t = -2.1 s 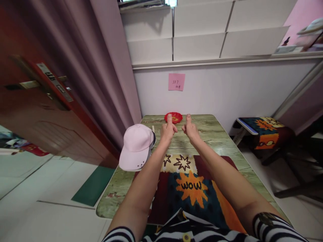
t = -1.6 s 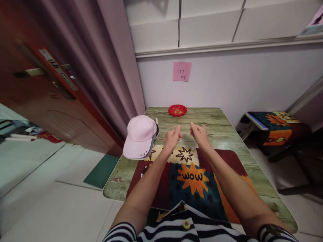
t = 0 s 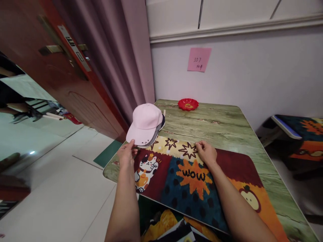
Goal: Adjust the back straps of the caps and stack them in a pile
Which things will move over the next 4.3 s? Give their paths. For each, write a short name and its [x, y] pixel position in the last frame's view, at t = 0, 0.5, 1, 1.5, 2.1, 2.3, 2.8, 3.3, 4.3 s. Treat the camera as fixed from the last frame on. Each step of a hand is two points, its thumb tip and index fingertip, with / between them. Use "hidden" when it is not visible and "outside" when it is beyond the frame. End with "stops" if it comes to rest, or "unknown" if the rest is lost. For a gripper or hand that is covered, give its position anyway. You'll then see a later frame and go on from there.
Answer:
pink baseball cap: [145, 122] [143, 117] [194, 124] [194, 141] [200, 136] [195, 136] [189, 135] [193, 135] [196, 135]
left hand: [135, 140]/[132, 144] [135, 132]/[132, 128] [174, 141]/[173, 133] [173, 127]/[172, 123] [201, 137]/[204, 134] [191, 142]/[190, 140] [181, 135]/[184, 130] [192, 129]/[192, 128] [190, 129]/[189, 124]
right hand: [197, 144]/[198, 147] [197, 143]/[198, 147] [221, 134]/[213, 137] [219, 136]/[213, 140] [213, 140]/[206, 136] [200, 145]/[202, 146] [199, 130]/[197, 130] [195, 129]/[194, 126] [213, 119]/[210, 123]

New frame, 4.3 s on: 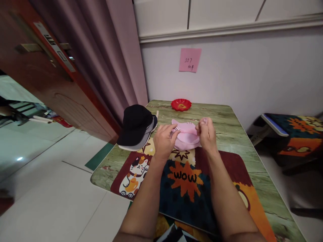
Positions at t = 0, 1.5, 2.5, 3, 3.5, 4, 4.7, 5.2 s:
left hand: [180, 131]/[179, 126] [186, 133]/[182, 129] [183, 136]/[184, 131] [183, 136]/[184, 131] [184, 136]/[184, 129] [182, 137]/[186, 132] [183, 131]/[180, 135] [178, 132]/[176, 135]
right hand: [202, 120]/[199, 124] [188, 130]/[189, 136] [185, 133]/[187, 137] [185, 132]/[186, 136] [185, 132]/[185, 134] [185, 134]/[186, 136] [184, 133]/[183, 131] [181, 136]/[180, 131]

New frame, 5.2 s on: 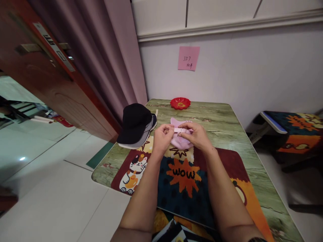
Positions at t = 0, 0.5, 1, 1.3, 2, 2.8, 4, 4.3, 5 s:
left hand: [176, 130]/[174, 132] [171, 131]/[170, 132] [176, 125]/[178, 125] [185, 136]/[182, 128] [183, 134]/[183, 129] [180, 134]/[184, 130] [182, 133]/[186, 130] [182, 135]/[185, 131] [183, 132]/[182, 129]
right hand: [179, 134]/[178, 129] [181, 135]/[178, 127] [181, 130]/[182, 132] [184, 127]/[184, 130] [184, 127]/[186, 130] [184, 127]/[186, 130] [184, 132]/[187, 133] [183, 132]/[185, 130] [181, 132]/[183, 132]

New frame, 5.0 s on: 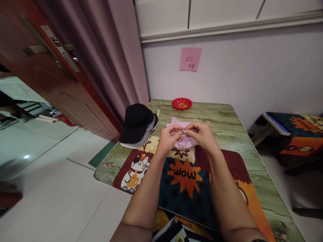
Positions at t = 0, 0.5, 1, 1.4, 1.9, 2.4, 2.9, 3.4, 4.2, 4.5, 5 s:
left hand: [185, 132]/[183, 129] [182, 134]/[179, 125] [181, 131]/[175, 125] [178, 130]/[173, 127] [178, 133]/[174, 130] [181, 132]/[180, 130] [179, 134]/[180, 135] [182, 133]/[180, 133] [182, 134]/[181, 134] [180, 132]/[179, 133] [172, 131]/[173, 132]
right hand: [183, 132]/[185, 132] [181, 136]/[179, 129] [182, 134]/[178, 129] [180, 134]/[177, 129] [179, 134]/[176, 130] [181, 132]/[178, 128] [182, 133]/[177, 130] [181, 133]/[179, 129] [184, 135]/[181, 132] [186, 134]/[182, 129] [184, 134]/[184, 122]

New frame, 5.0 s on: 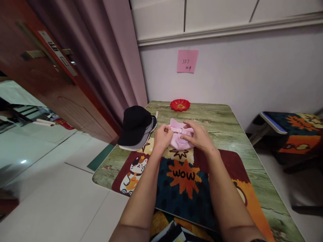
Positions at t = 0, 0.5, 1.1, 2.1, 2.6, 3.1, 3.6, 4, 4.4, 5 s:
pink baseball cap: [180, 136] [181, 136] [180, 137] [180, 136] [181, 136] [179, 135] [178, 134] [179, 135] [181, 129] [192, 128]
left hand: [171, 133]/[171, 133] [170, 132]/[171, 131] [179, 130]/[176, 131] [177, 129]/[175, 129] [182, 133]/[180, 135] [181, 133]/[178, 135] [164, 128]/[170, 124] [168, 136]/[173, 132] [169, 119]/[168, 119] [180, 144]/[180, 141]
right hand: [182, 136]/[182, 124] [187, 130]/[187, 134] [179, 133]/[178, 128] [182, 133]/[179, 131] [185, 133]/[182, 133] [182, 132]/[184, 137] [183, 132]/[183, 135] [195, 128]/[190, 129] [195, 136]/[193, 132] [208, 119]/[208, 120]

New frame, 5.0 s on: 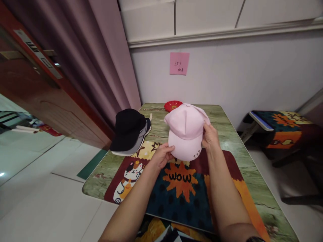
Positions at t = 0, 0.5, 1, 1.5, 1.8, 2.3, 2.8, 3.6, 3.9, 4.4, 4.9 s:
pink baseball cap: [186, 130] [184, 113] [212, 127] [214, 128] stops
black baseball cap: [128, 129] [128, 129] [128, 129] [128, 129] [128, 129] [133, 123] [145, 126] [173, 131] [177, 120] [173, 142] [177, 142]
left hand: [176, 147]/[176, 144] [174, 131]/[176, 131] [180, 146]/[180, 146] [180, 146]/[180, 146] [180, 148]/[180, 148] [137, 119]/[125, 113] unknown
right hand: [202, 120]/[202, 121] [196, 125]/[199, 123] [226, 133]/[228, 131] [230, 132]/[238, 131] [208, 137]/[224, 134] [200, 124]/[205, 121] [195, 125]/[197, 125] [189, 122]/[191, 126] [194, 124]/[195, 119] [181, 134]/[182, 135] [181, 133]/[181, 131]

